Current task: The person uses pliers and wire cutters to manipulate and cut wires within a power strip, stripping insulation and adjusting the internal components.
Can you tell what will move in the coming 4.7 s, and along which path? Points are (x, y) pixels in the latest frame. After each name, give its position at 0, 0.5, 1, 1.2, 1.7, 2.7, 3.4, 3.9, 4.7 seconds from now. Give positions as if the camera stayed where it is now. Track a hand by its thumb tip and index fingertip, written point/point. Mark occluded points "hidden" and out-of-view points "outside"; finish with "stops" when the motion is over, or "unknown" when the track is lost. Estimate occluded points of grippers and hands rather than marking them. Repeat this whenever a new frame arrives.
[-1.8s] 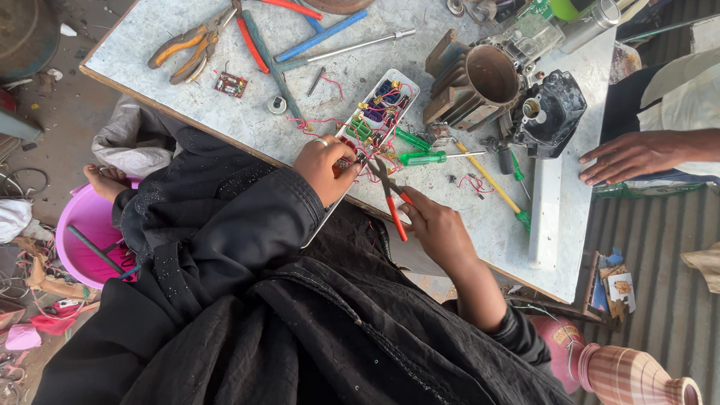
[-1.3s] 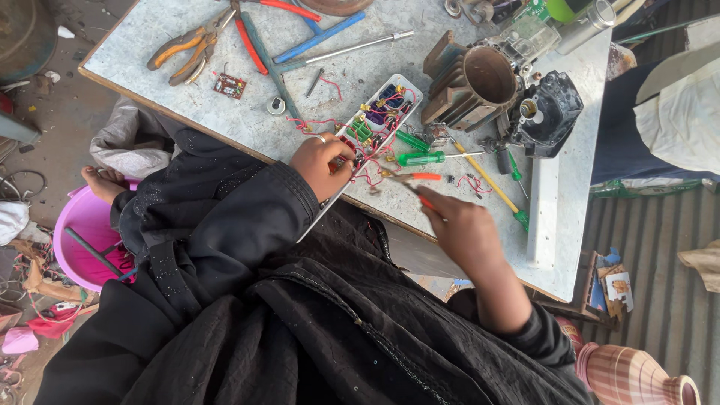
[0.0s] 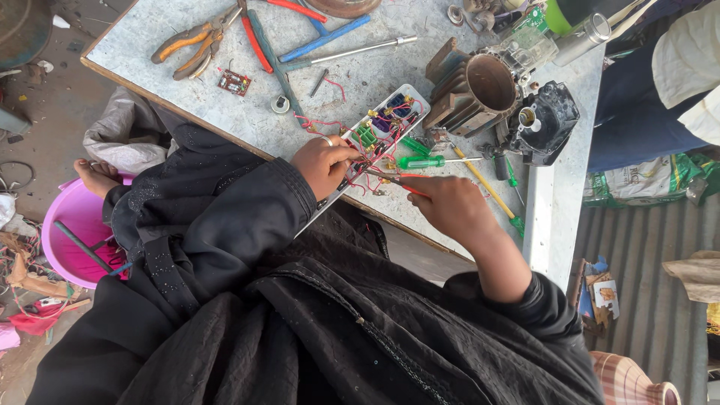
white open power strip with red wiring: (356, 158) (354, 158) (358, 154) (359, 152) (360, 148) (361, 149) (357, 143) stops
red-handled wire cutters: (399, 181) (393, 181) (394, 194) (395, 192) (394, 191) (394, 188) (390, 175) (391, 209) (386, 206)
left hand: (346, 161)/(356, 156) (359, 163)/(357, 160) (370, 176)/(362, 159) (369, 179)/(361, 158) (353, 169)/(361, 156) (359, 175)/(365, 156) (367, 180)/(364, 150) (362, 182)/(361, 150) (352, 189)/(360, 148)
right hand: (409, 196)/(403, 179) (399, 194)/(400, 188) (401, 215)/(394, 191) (400, 215)/(394, 191) (395, 209)/(395, 193) (390, 198)/(403, 194) (395, 191)/(398, 177) (389, 186)/(378, 196) (391, 203)/(369, 197)

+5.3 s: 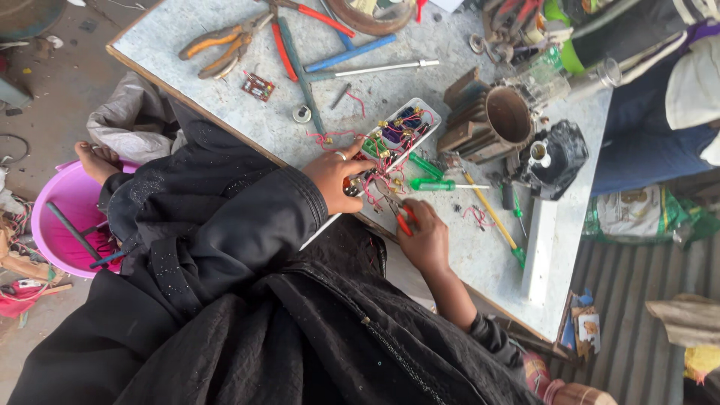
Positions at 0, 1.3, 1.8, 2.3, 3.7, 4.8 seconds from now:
white open power strip with red wiring: (363, 166) (373, 158) (376, 165) (379, 168) (369, 166) (334, 164)
red-handled wire cutters: (402, 215) (405, 215) (403, 229) (398, 229) (389, 264) (397, 209)
left hand: (356, 203)/(373, 166) (371, 198)/(372, 152) (364, 204)/(389, 177) (367, 206)/(390, 179) (368, 160)/(369, 152) (335, 82)/(336, 93)
right hand: (402, 224)/(405, 203) (408, 230)/(412, 204) (402, 229)/(415, 213) (397, 230)/(408, 234) (389, 280)/(376, 276) (417, 213)/(385, 208)

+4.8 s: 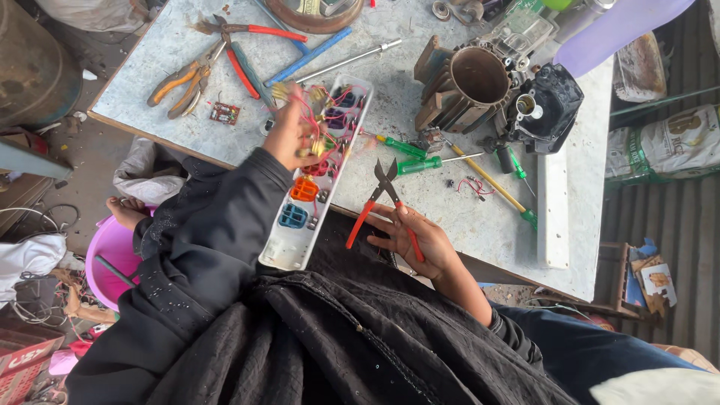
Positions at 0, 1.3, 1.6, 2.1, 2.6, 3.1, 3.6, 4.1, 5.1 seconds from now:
red-handled wire cutters: (386, 205) (383, 210) (389, 208) (371, 208) (356, 215) (359, 216) (359, 217) (359, 223) (369, 199)
left hand: (298, 94)/(309, 103) (295, 125)/(297, 108) (340, 190)/(350, 157) (327, 181)/(322, 165) (322, 174)/(321, 165) (321, 179)/(325, 171) (322, 172)/(325, 165) stops
right hand: (406, 205)/(375, 206) (407, 219)/(388, 224) (407, 230)/(395, 232) (388, 212)/(374, 227) (373, 208)/(367, 235) (370, 207)/(366, 228) (366, 218)/(360, 238) (372, 214)/(364, 238) (363, 237)/(350, 220)

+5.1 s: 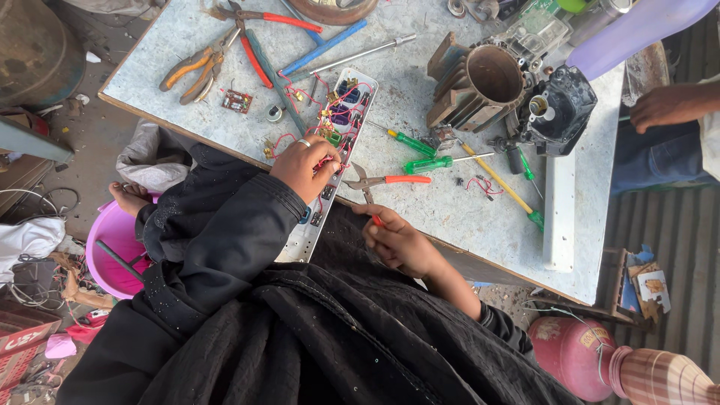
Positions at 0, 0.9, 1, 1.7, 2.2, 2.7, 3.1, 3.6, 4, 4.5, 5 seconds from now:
red-handled wire cutters: (378, 191) (385, 203) (373, 208) (362, 209) (361, 207) (359, 205) (367, 199) (366, 207) (384, 193) (380, 212) (375, 210)
left hand: (337, 165)/(335, 160) (376, 242)/(370, 238) (360, 238)/(353, 235) (328, 166)/(340, 153) (333, 163)/(336, 153) (323, 160)/(334, 147) (327, 166)/(339, 149) (322, 162)/(337, 143) (323, 165)/(340, 147) (328, 168)/(346, 151) (339, 168)/(345, 162)
right hand: (372, 228)/(359, 211) (401, 211)/(381, 210) (390, 214)/(366, 211) (383, 216)/(357, 217) (384, 208)/(355, 212) (361, 221)/(357, 200) (364, 218)/(369, 189) (369, 231)/(370, 190) (411, 211)/(382, 183) (393, 227)/(377, 210) (380, 235)/(375, 199)

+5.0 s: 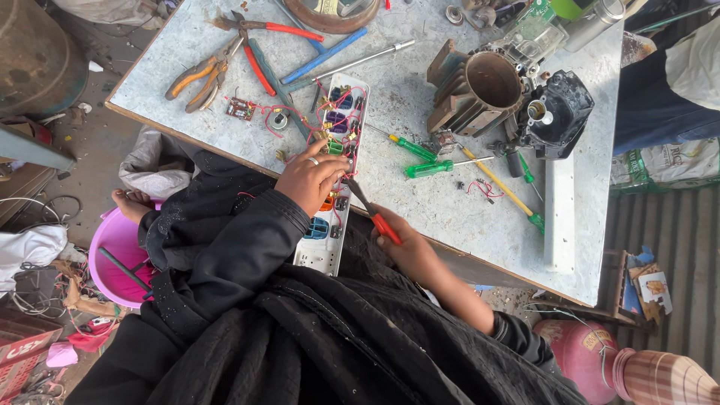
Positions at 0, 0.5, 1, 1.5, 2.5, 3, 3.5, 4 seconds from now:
right hand: (379, 241)/(374, 205) (389, 241)/(377, 207) (402, 239)/(383, 211) (401, 245)/(392, 220) (393, 238)/(376, 227) (395, 239)/(362, 232) (382, 239)/(367, 230) (380, 227)/(366, 234)

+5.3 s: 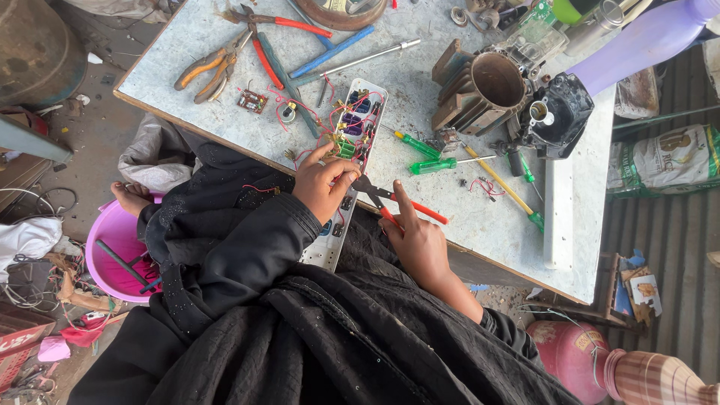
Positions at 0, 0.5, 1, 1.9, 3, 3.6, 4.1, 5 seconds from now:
red-handled wire cutters: (388, 201) (388, 189) (380, 196) (381, 202) (376, 209) (378, 218) (383, 218) (382, 190)
left hand: (355, 173)/(355, 170) (354, 175)/(356, 173) (359, 185)/(362, 181) (355, 174)/(356, 172) (352, 173)/(353, 171) (338, 156)/(340, 154) (361, 165)/(350, 149) (347, 152)/(342, 150)
right hand: (381, 224)/(400, 182) (386, 220)/(389, 204) (362, 235)/(373, 200) (376, 221)/(387, 192) (372, 218)/(379, 192) (380, 234)/(375, 208) (369, 243)/(381, 215) (375, 189)/(362, 186)

